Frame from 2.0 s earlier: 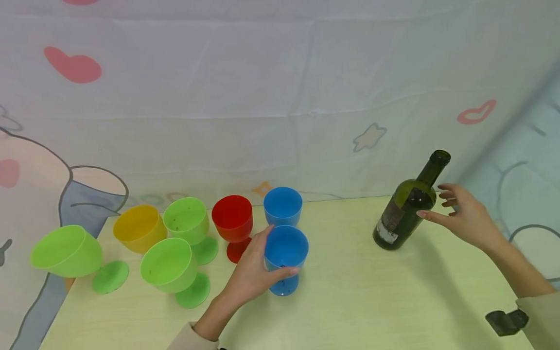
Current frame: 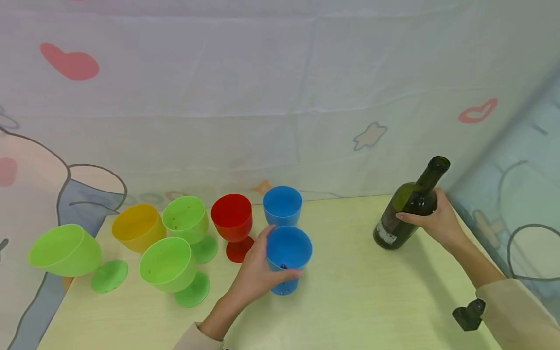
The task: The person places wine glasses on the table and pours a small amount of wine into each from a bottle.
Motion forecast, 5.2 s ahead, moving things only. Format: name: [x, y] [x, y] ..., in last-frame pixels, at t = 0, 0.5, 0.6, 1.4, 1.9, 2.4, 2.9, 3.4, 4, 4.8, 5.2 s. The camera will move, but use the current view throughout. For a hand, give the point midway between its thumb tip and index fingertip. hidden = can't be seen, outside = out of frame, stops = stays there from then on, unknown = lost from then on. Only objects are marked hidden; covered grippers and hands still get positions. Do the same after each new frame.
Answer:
blue plastic goblet: [288, 259] [293, 261] [295, 262] [293, 261] [290, 259] [291, 261] [295, 261] [300, 261] stops
dark green wine bottle: [409, 207] [407, 212] [405, 214] [401, 222] [400, 227] [389, 226] [387, 233] [393, 233] [398, 231] [405, 226] [408, 224]
left hand: [285, 241] [291, 246] [292, 247] [292, 244] [291, 243] [291, 246] [294, 248] [298, 250] stops
right hand: [402, 200] [398, 207] [396, 209] [391, 214] [389, 220] [379, 225] [376, 230] stops

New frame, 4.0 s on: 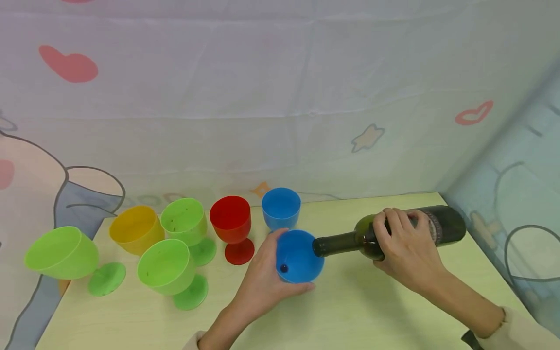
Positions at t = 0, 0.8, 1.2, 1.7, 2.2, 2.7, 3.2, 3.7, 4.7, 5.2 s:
dark green wine bottle: [396, 231] [403, 226] [406, 225] [406, 223] [409, 222] [409, 222] [410, 222] [411, 222] [403, 234] [398, 247]
right hand: [370, 232] [371, 229] [373, 229] [372, 227] [375, 224] [376, 224] [376, 224] [378, 222] [375, 236] [374, 244]

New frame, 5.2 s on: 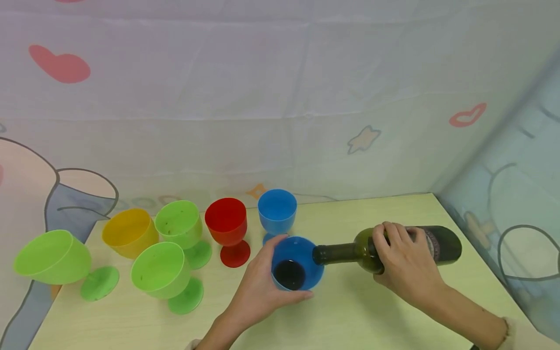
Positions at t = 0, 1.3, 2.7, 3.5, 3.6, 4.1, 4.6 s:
blue plastic goblet: [296, 266] [283, 265] [321, 251] [341, 237] stops
dark green wine bottle: [395, 248] [414, 238] [431, 242] stops
left hand: [296, 256] [284, 250] [318, 234] [339, 220] [340, 218] [340, 215] [330, 221]
right hand: [370, 245] [404, 223] [424, 227] stops

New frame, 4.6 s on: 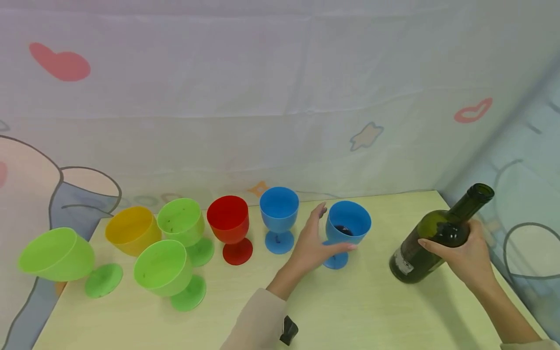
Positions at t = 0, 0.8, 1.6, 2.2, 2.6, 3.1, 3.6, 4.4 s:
blue plastic goblet: [279, 219] [279, 219] [281, 218] [281, 218] [280, 218] [280, 218] [280, 218] [285, 229]
left hand: [332, 219] [300, 218] [279, 202] [278, 198] [276, 200] [276, 200] [276, 200] [282, 214]

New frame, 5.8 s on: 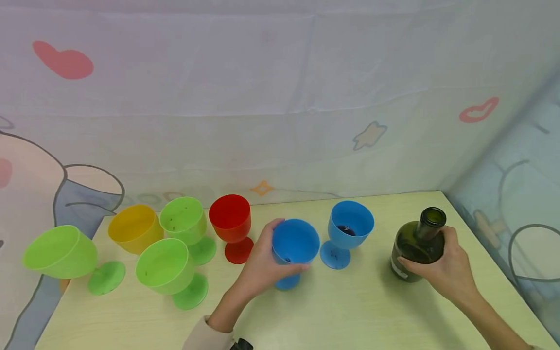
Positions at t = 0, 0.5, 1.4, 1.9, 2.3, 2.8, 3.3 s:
blue plastic goblet: [293, 252] [296, 253] [301, 255] [306, 252] [310, 251] [315, 251] [315, 252]
dark green wine bottle: [418, 247] [410, 247] [397, 239] [409, 235] [412, 232] [418, 229] [422, 225]
right hand: [408, 238] [399, 238] [389, 234] [388, 233] [386, 230] stops

